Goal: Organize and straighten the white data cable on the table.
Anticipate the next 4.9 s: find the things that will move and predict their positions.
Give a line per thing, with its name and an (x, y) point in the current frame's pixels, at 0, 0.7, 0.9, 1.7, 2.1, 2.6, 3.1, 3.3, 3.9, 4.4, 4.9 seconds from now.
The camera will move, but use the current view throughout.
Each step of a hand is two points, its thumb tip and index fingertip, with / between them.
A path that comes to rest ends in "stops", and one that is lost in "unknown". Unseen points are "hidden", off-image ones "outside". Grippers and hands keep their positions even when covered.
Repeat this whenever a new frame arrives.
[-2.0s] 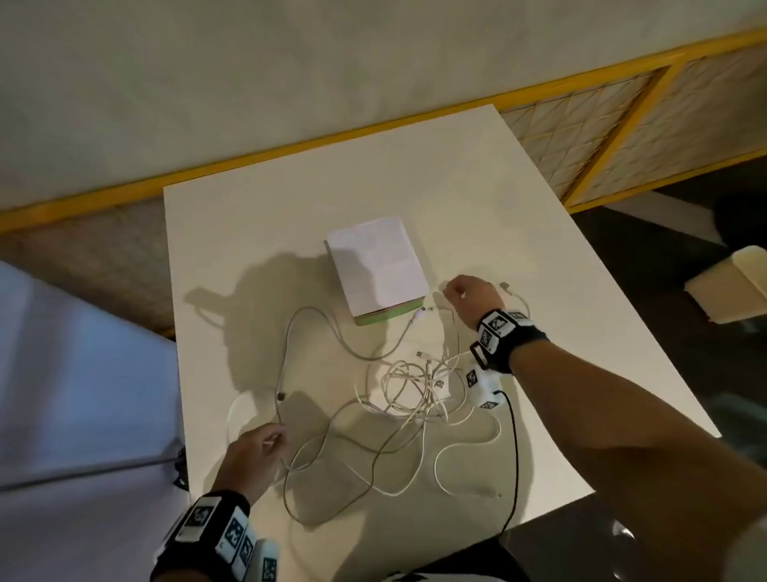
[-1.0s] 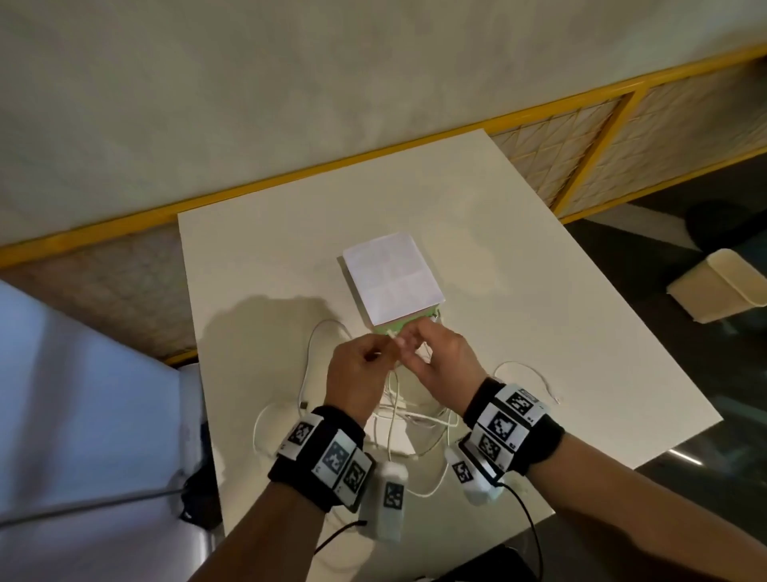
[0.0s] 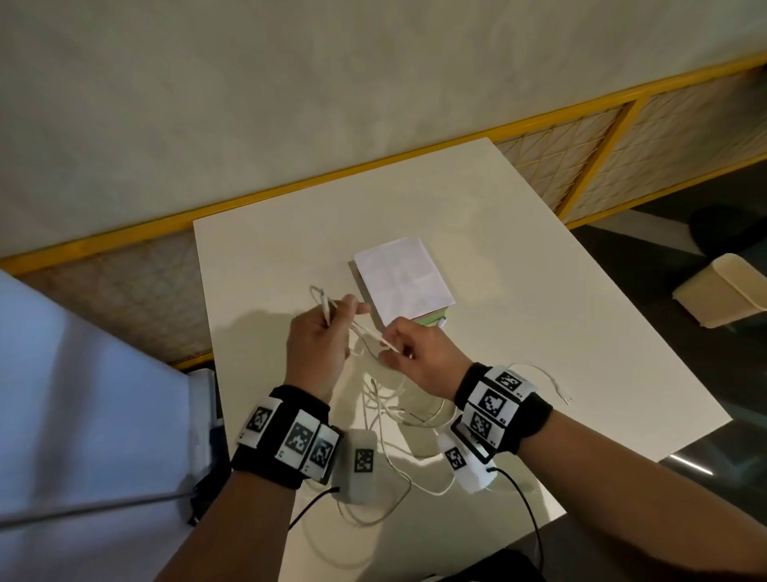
bunch of white data cables: (386, 406) (385, 405) (390, 400) (374, 407) (364, 407) (375, 404) (375, 434) (372, 417) (399, 415) (389, 417) (382, 416)
left hand: (348, 292)/(369, 311) (398, 376)/(392, 375) (382, 359)/(381, 378) (319, 323)/(335, 337) (293, 317)/(313, 329) (350, 327)/(361, 349) (304, 318)/(330, 336) (259, 311)/(288, 324) (350, 396)/(348, 424) (329, 385)/(329, 418) (325, 366)/(339, 388)
right hand: (380, 354)/(385, 353) (376, 345)/(395, 368) (383, 355)/(385, 345) (394, 379)/(408, 376) (382, 368)/(379, 366) (404, 382)/(401, 373) (346, 397)/(340, 360) (380, 366)/(382, 382) (498, 396)/(517, 421) (401, 374)/(404, 350) (402, 383)/(398, 355)

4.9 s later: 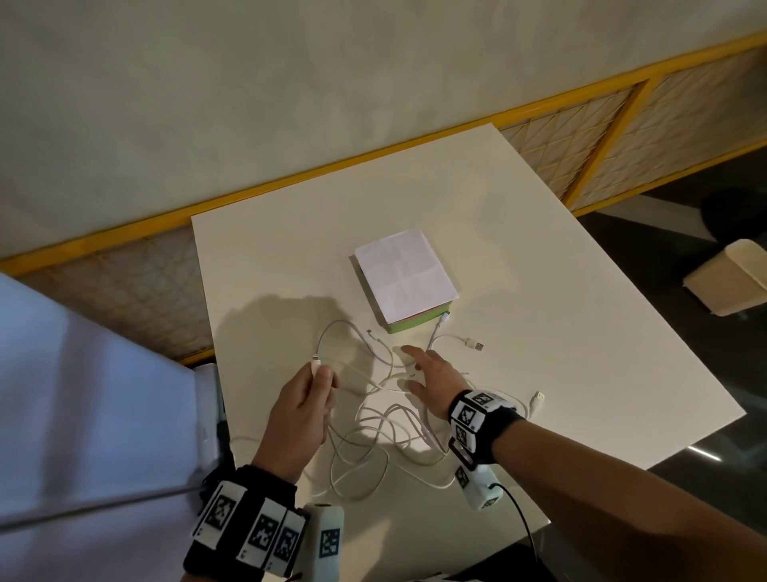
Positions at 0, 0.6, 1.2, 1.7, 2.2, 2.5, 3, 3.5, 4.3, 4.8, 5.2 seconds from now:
bunch of white data cables: (383, 418) (389, 395) (385, 410) (375, 407) (380, 388) (391, 382) (383, 388) (372, 404) (356, 372) (314, 351) (364, 366)
left hand: (324, 367)/(339, 390) (313, 324)/(327, 325) (357, 312)/(368, 322) (333, 302)/(339, 316) (303, 295)/(309, 305) (300, 301)/(311, 311) (334, 313)/(337, 323) (342, 319)/(347, 333) (187, 272)/(201, 284) (206, 278)/(217, 293) (250, 326)/(238, 362)
right hand: (405, 380)/(400, 351) (421, 286)/(420, 273) (374, 353)/(381, 350) (399, 356)/(414, 334) (420, 355)/(429, 337) (465, 335)/(490, 292) (422, 346)/(411, 310) (360, 345)/(358, 332) (384, 373)/(387, 360) (302, 370)/(312, 391) (384, 337)/(406, 356)

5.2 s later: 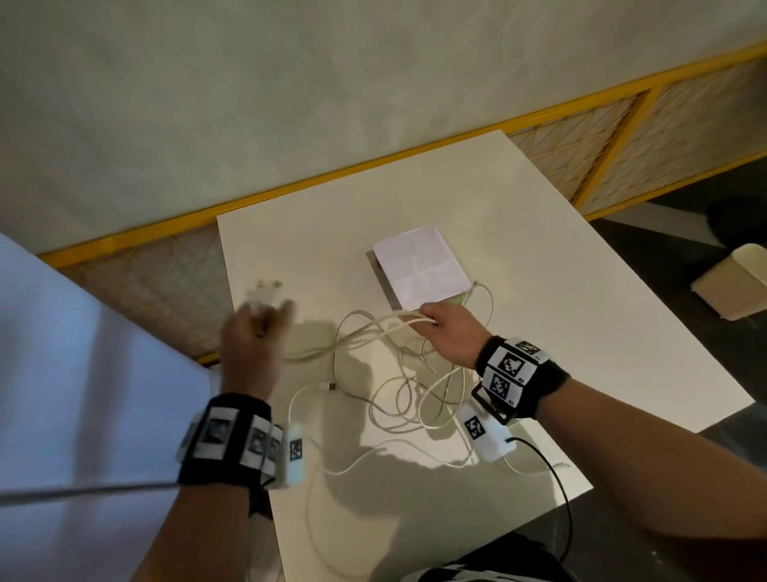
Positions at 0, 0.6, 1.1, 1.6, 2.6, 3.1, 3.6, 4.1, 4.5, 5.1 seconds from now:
bunch of white data cables: (389, 342) (384, 361) (351, 321) (340, 311) (348, 283) (370, 316) (347, 294) (329, 242) (329, 240) (287, 256)
left hand: (288, 301)/(277, 333) (373, 326)/(376, 352) (220, 275)/(231, 303) (244, 235)/(252, 277) (327, 311)/(319, 313) (392, 316)/(385, 342) (309, 224)/(334, 242) (302, 185)/(324, 205) (305, 160)/(322, 191) (153, 184)/(189, 195)
right hand: (407, 318)/(427, 335) (393, 320)/(406, 324) (433, 350)/(440, 345) (453, 297)/(456, 314) (392, 265)/(408, 295) (383, 340)/(393, 358) (422, 352)/(420, 341) (434, 362)/(429, 322) (390, 384)/(376, 311) (471, 318)/(484, 339)

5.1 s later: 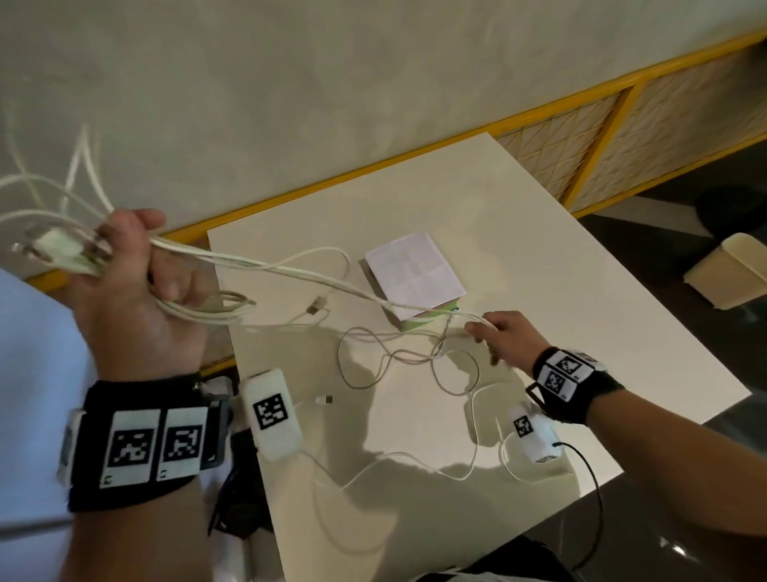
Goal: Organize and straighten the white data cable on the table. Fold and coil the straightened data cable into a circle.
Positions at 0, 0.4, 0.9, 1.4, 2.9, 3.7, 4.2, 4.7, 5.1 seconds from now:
bunch of white data cables: (276, 274) (364, 340) (358, 336) (432, 415) (397, 386) (420, 385) (437, 386) (426, 386) (416, 391)
left hand: (134, 211)/(170, 223) (347, 286)/(359, 300) (349, 321)/(360, 321) (232, 409)/(252, 434) (358, 323)/(379, 345) (349, 330)/(370, 349) (316, 317)/(329, 330) (382, 332)/(383, 357) (416, 372)/(398, 356)
right hand: (465, 324)/(479, 345) (468, 356)/(463, 302) (392, 328)/(422, 342) (562, 398)/(581, 404) (378, 339)/(374, 328) (474, 373)/(470, 369) (555, 476)/(546, 457) (487, 409)/(480, 406) (399, 334)/(397, 339)

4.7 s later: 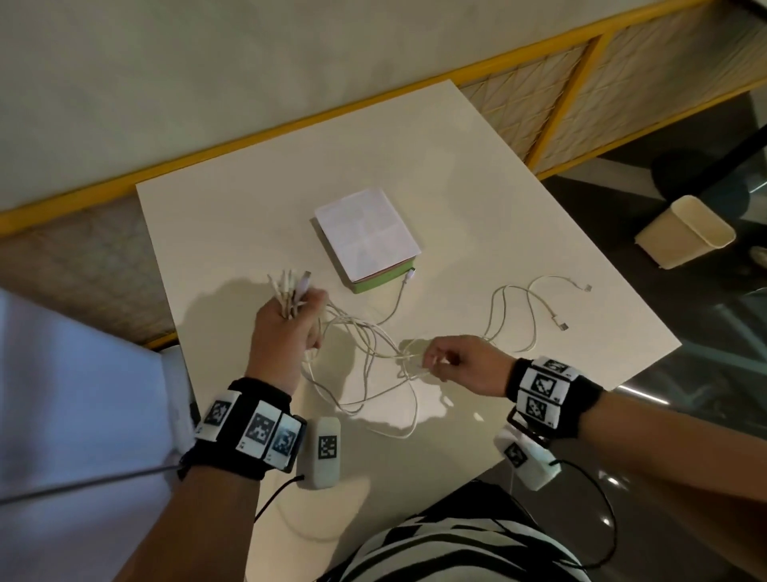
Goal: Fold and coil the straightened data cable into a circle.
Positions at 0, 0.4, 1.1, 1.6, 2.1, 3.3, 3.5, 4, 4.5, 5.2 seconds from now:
bunch of white data cables: (372, 348) (356, 353) (290, 304) (308, 345) (310, 346) (309, 357) (308, 357) (332, 361) (250, 342) (293, 335)
left hand: (322, 293)/(320, 319) (357, 334)/(337, 317) (203, 208)/(250, 244) (218, 245)/(217, 294) (211, 276)/(259, 294) (82, 316)/(90, 346) (42, 333)/(49, 358) (77, 327)/(96, 354) (163, 287)/(194, 311) (159, 314)/(180, 325)
right hand: (436, 369)/(428, 366) (337, 294)/(335, 299) (304, 316)/(299, 324) (361, 361)/(347, 295) (375, 308)/(319, 287) (363, 364)/(382, 367) (394, 358)/(398, 360) (429, 354)/(415, 315) (254, 351)/(228, 337) (323, 333)/(357, 350)

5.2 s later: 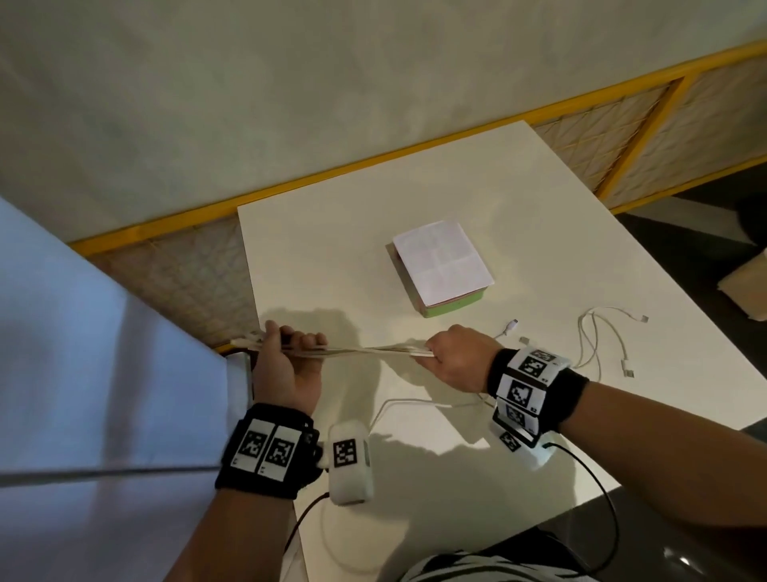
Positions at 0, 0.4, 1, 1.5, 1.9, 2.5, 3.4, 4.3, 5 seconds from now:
bunch of white data cables: (383, 350) (392, 358) (383, 351) (384, 336) (413, 306) (396, 330) (413, 328) (425, 335) (430, 355)
left hand: (271, 320)/(290, 331) (387, 329)/(405, 334) (264, 297)/(282, 325) (228, 305)/(250, 316) (291, 331)/(359, 329) (423, 317)/(444, 327) (335, 286)/(337, 309) (266, 307)/(258, 319) (298, 301)/(299, 323)
right hand: (410, 352)/(441, 371) (389, 356)/(402, 371) (400, 358)/(431, 376) (438, 330)/(469, 357) (432, 303)/(456, 331) (421, 325)/(433, 335) (439, 334)/(454, 347) (544, 341)/(567, 357) (589, 362)/(567, 323)

